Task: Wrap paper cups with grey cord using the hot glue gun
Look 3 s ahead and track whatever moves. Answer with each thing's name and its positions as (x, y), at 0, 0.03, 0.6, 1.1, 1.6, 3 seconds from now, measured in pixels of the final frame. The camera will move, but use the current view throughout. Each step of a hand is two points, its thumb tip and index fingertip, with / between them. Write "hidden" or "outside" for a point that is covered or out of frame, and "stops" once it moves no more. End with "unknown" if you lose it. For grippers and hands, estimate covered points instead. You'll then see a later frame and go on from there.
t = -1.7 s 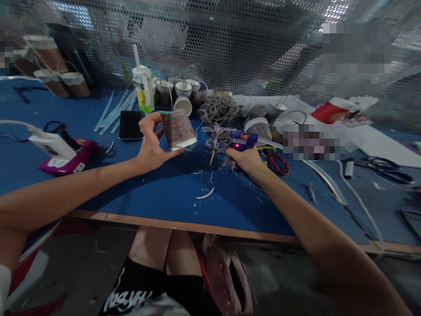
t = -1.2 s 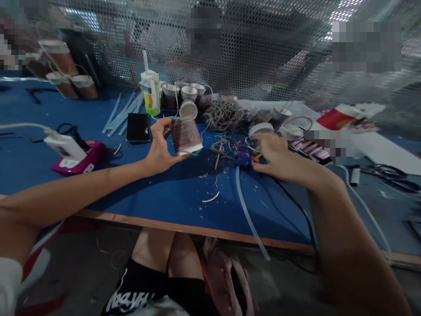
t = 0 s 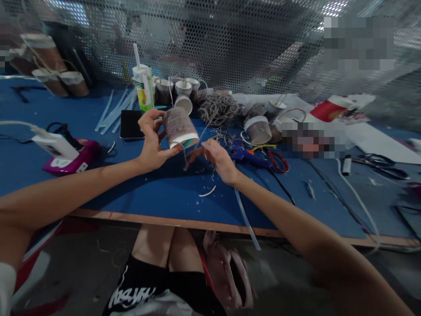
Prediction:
paper cup wrapped in grey cord: (180, 128) (181, 129) (185, 137) (181, 135) (183, 136) (192, 140)
left hand: (191, 157)/(166, 118) (191, 157)/(167, 118) (193, 163)/(175, 118) (195, 158)/(177, 117) (196, 162)/(177, 117) (195, 174)/(191, 125)

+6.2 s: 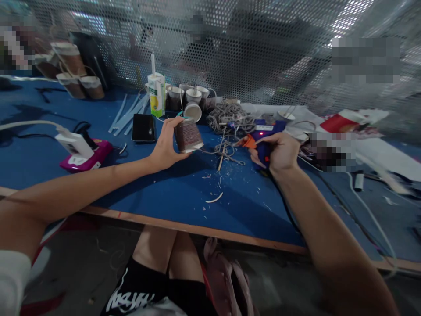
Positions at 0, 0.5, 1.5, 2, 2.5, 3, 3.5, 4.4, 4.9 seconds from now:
blue hot glue gun: (264, 133) (247, 150) (247, 151) (251, 150) (250, 147) (256, 158) (264, 173) stops
right hand: (265, 141)/(264, 151) (227, 164)/(236, 176) (224, 164)/(240, 177) (228, 160)/(243, 173) (231, 156)/(245, 166) unknown

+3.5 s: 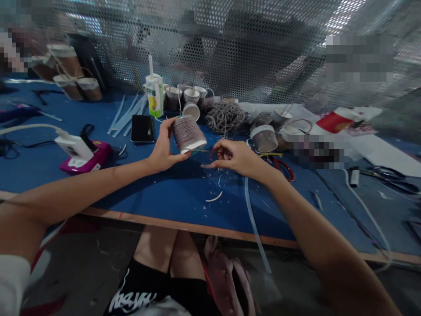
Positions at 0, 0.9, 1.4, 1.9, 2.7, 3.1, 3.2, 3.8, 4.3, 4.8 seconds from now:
paper cup wrapped in grey cord: (189, 134) (192, 141) (192, 141) (195, 140) (202, 146) (196, 143) (194, 140) (190, 133) (187, 129) (179, 127)
left hand: (196, 161)/(184, 122) (199, 162)/(194, 127) (200, 163)/(193, 127) (199, 165)/(190, 125) (200, 172)/(198, 128) (202, 167)/(195, 130) (201, 164)/(192, 128) (196, 158)/(181, 124) (194, 156)/(177, 123) unknown
right hand: (211, 167)/(217, 158) (247, 137)/(242, 147) (233, 151)/(227, 169) (254, 130)/(248, 147) (209, 159)/(209, 131) (214, 164)/(214, 136) (214, 166)/(217, 141) (221, 154)/(221, 152) (231, 142)/(228, 148) (213, 169)/(214, 166)

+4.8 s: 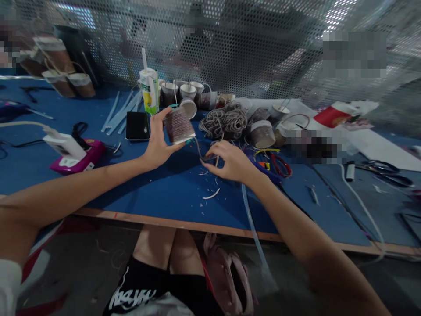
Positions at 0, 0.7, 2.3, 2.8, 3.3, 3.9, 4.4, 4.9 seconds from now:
paper cup wrapped in grey cord: (174, 124) (168, 123) (190, 117) stops
bundle of grey cord: (224, 123) (224, 123) (231, 88) (235, 81) (244, 75) (245, 66) (243, 67) (249, 59)
right hand: (211, 167)/(212, 163) (278, 120)/(276, 120) (244, 95)/(240, 88) (258, 89)/(245, 84) (256, 68)/(261, 73) unknown

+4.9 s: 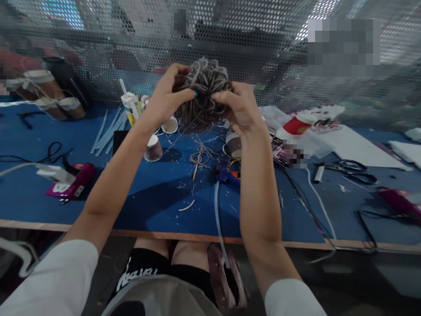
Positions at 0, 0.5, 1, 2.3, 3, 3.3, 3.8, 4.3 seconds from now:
bundle of grey cord: (203, 94) (202, 92) (205, 91) (197, 95) (194, 94) (196, 93) (199, 103) (195, 95)
left hand: (208, 97)/(200, 78) (207, 108)/(197, 77) (210, 104)/(197, 74) (199, 103)/(192, 84) (178, 96)/(170, 77) (183, 96)/(177, 85) (197, 102)/(194, 98) (177, 89)/(165, 85)
right hand: (213, 96)/(223, 102) (209, 100)/(227, 102) (215, 92)/(239, 101) (208, 98)/(212, 104) (236, 91)/(235, 96) (228, 91)/(227, 98) (209, 103)/(219, 108) unknown

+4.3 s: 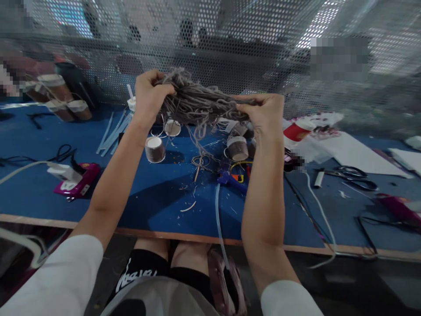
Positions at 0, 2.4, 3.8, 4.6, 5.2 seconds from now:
bundle of grey cord: (199, 102) (206, 122) (202, 122) (215, 121) (206, 125)
left hand: (182, 95)/(172, 92) (203, 100)/(196, 100) (205, 114)/(199, 105) (190, 115)/(189, 102) (185, 98)/(190, 90)

